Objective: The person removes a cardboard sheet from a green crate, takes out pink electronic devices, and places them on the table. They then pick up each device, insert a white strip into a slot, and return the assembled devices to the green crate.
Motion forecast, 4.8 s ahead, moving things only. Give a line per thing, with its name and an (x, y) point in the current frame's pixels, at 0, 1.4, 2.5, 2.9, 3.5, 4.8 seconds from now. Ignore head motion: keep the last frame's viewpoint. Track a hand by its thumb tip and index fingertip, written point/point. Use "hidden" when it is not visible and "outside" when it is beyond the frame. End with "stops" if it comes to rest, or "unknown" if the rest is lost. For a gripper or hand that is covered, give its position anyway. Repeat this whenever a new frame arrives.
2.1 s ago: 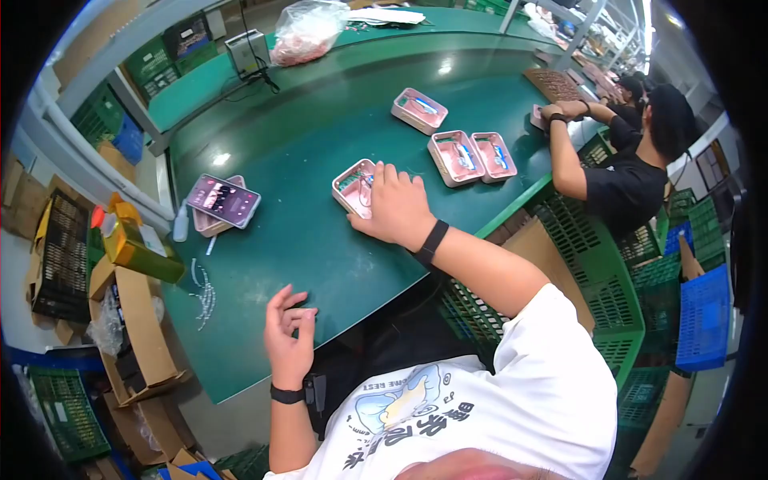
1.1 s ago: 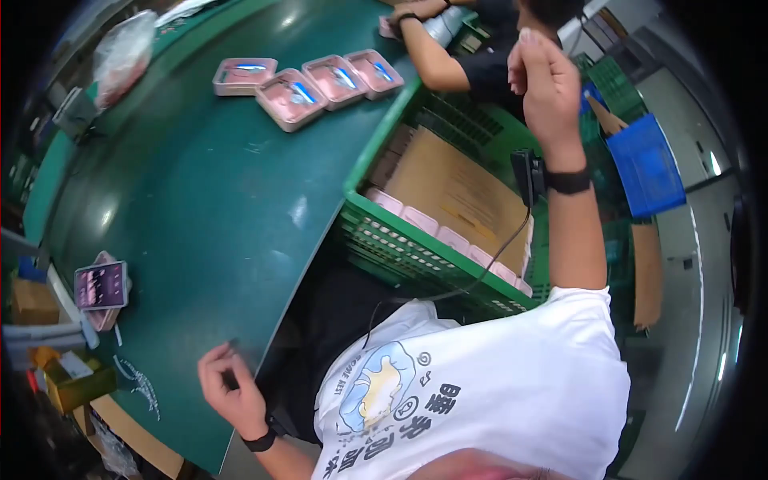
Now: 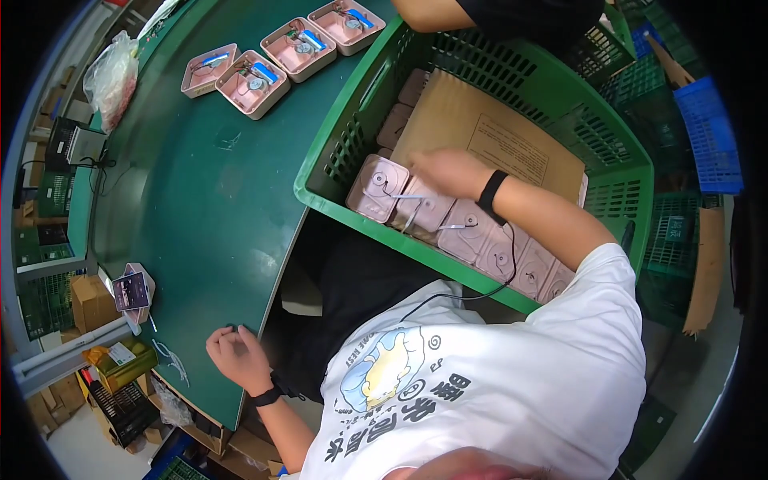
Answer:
pink turntable-style device: (378, 188) (385, 180) (187, 299) (196, 361) stops
pink turntable-style device: (422, 208) (423, 187) (250, 278) (211, 327) (201, 324) (201, 324)
left hand: (240, 331)/(239, 340) (241, 327)/(241, 340) (249, 327)/(252, 341) (269, 335)/(267, 356) (252, 312)/(253, 339) (254, 307)/(255, 336)
right hand: (415, 173)/(420, 166) (378, 211)/(392, 196) (216, 291)/(220, 270) (199, 336)/(191, 320) (507, 232)/(516, 230) (470, 228)/(474, 202)

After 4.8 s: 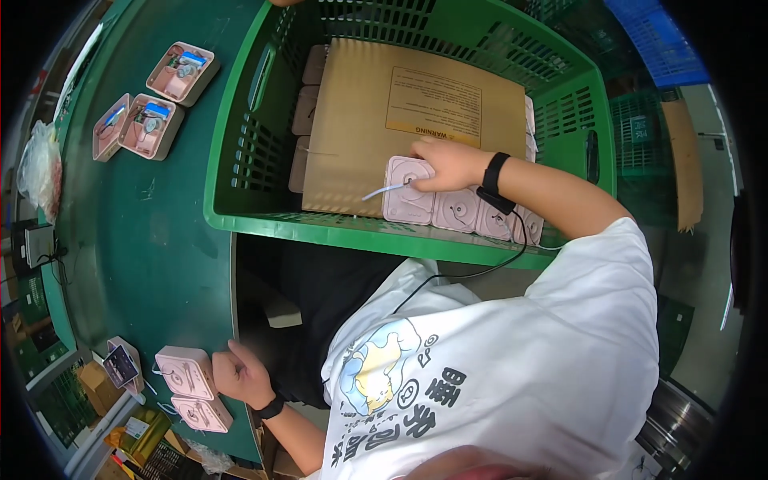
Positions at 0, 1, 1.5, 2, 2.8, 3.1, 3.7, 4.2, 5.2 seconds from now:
pink turntable-style device: (409, 190) (370, 168) (154, 258) (172, 335) stops
pink turntable-style device: (456, 208) (456, 208) hidden hidden (458, 194) (461, 191) (209, 80) (131, 201) (173, 225)
pink turntable-style device: (496, 220) (496, 220) hidden hidden (498, 212) (501, 214) (278, 167) (176, 235) (174, 284)
left hand: (227, 342)/(239, 369) (230, 344)/(243, 369) (241, 331)/(248, 357) (252, 328)/(256, 352) (233, 335)/(244, 360) (237, 334)/(248, 359) (242, 327)/(251, 349) (245, 322)/(251, 344) (215, 290)/(180, 284)
right hand: (416, 188)/(413, 160) (380, 191)/(386, 177) (215, 212)/(205, 207) (179, 327)/(169, 317) (460, 169)/(472, 166) (464, 179)/(480, 171) outside (139, 165)/(152, 181) (198, 239)/(214, 241)

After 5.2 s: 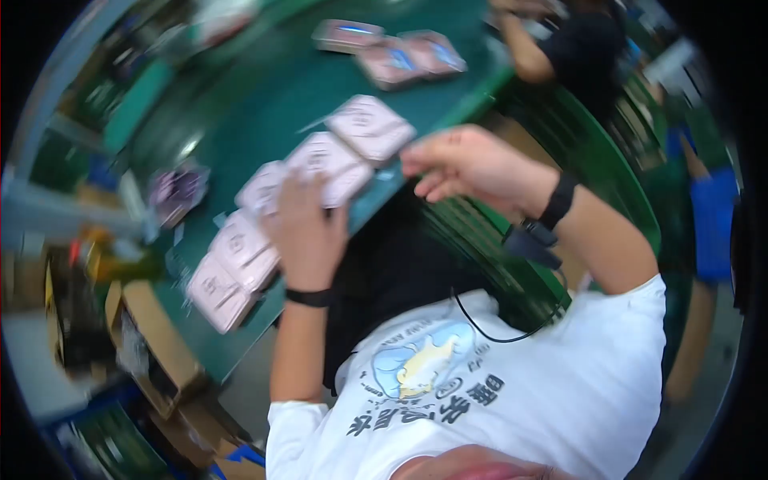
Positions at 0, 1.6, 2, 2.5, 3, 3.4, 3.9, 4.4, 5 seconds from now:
pink turntable-style device: hidden (574, 306) (594, 238) (633, 102) (380, 62) (267, 121) (279, 125) (284, 134) (282, 132)
left hand: (340, 205)/(319, 175) (323, 220)/(309, 180) (328, 225)/(312, 193) (299, 279)/(295, 275) (300, 283)/(299, 287) (295, 279)/(288, 280) (295, 163)/(247, 124) (298, 170)/(233, 120) (299, 169)/(239, 122)
right hand: (414, 151)/(409, 165) (573, 315)/(563, 293) (604, 239)/(600, 221) (660, 129)/(647, 117) (451, 42)/(437, 48) (290, 110)/(309, 104) (267, 114)/(263, 106) (296, 118)/(289, 112) (286, 119)/(282, 109)

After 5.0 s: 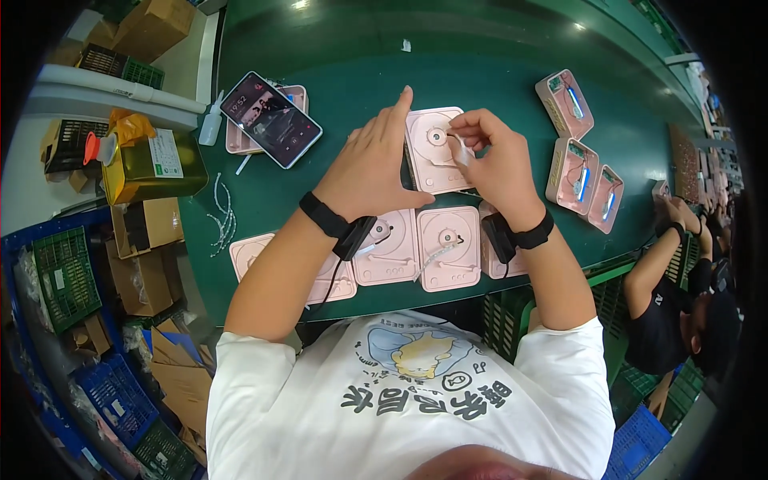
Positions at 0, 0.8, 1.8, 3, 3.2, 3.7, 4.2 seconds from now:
left hand: (424, 198)/(404, 92) (424, 196)/(407, 95) (422, 192)/(411, 101) (435, 148)/(424, 99) (429, 123)/(425, 110) (411, 125)/(403, 122) (411, 123)/(400, 119)
right hand: (453, 137)/(458, 123) (461, 139)/(464, 132) (456, 136)/(459, 124) (447, 125)/(450, 105) (444, 124)/(449, 107) (440, 128)/(440, 116) (440, 127)/(437, 117)

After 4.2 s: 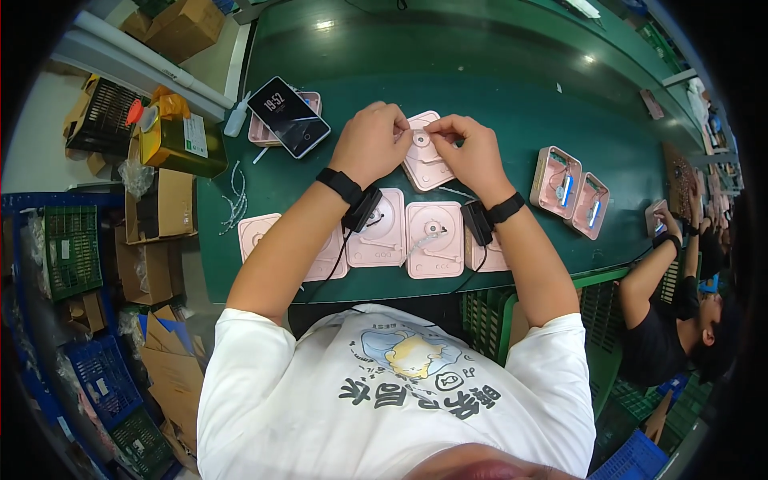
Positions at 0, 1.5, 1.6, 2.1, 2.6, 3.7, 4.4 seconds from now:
left hand: (408, 132)/(398, 129) (427, 193)/(423, 127) (423, 190)/(425, 122) (408, 188)/(420, 130) (414, 189)/(427, 150) (418, 150)/(412, 140) (420, 155)/(421, 142)
right hand: (433, 137)/(431, 128) (437, 149)/(431, 134) (435, 151)/(432, 138) (433, 157)/(439, 150) (439, 149)/(440, 140) (436, 159)/(447, 151) (430, 148)/(445, 149)

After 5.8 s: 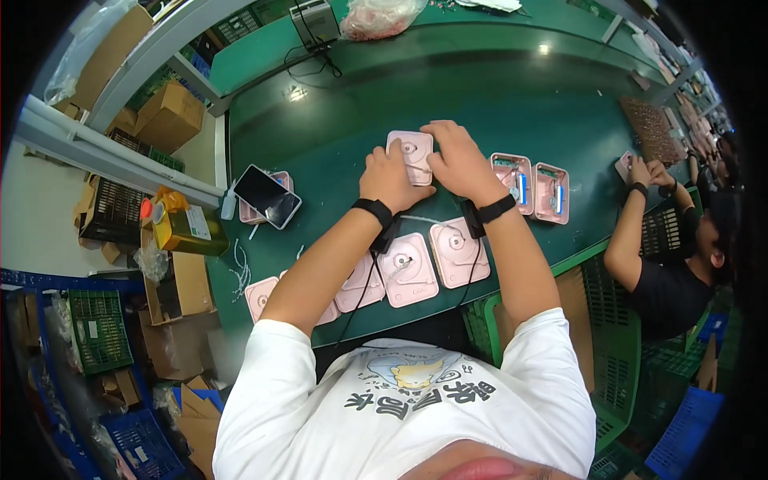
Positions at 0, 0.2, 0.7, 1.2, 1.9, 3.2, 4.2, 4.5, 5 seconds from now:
pink turntable-style device: (460, 252) (460, 252) (460, 252) (460, 252) (460, 252) (443, 207) stops
pink turntable-style device: (410, 157) (422, 156) (415, 157) (462, 176) (547, 172) stops
left hand: (428, 191)/(400, 144) (434, 194)/(415, 141) (392, 128)/(418, 151) (381, 205)/(376, 187) (419, 290)/(419, 236) (440, 223)/(427, 157) unknown
right hand: (434, 159)/(427, 133) (443, 156)/(432, 134) (418, 177)/(420, 133) (442, 196)/(482, 152) (501, 202)/(504, 179) (460, 191)/(457, 182) (453, 192)/(457, 180) (454, 196)/(454, 185) (454, 193)/(452, 186)

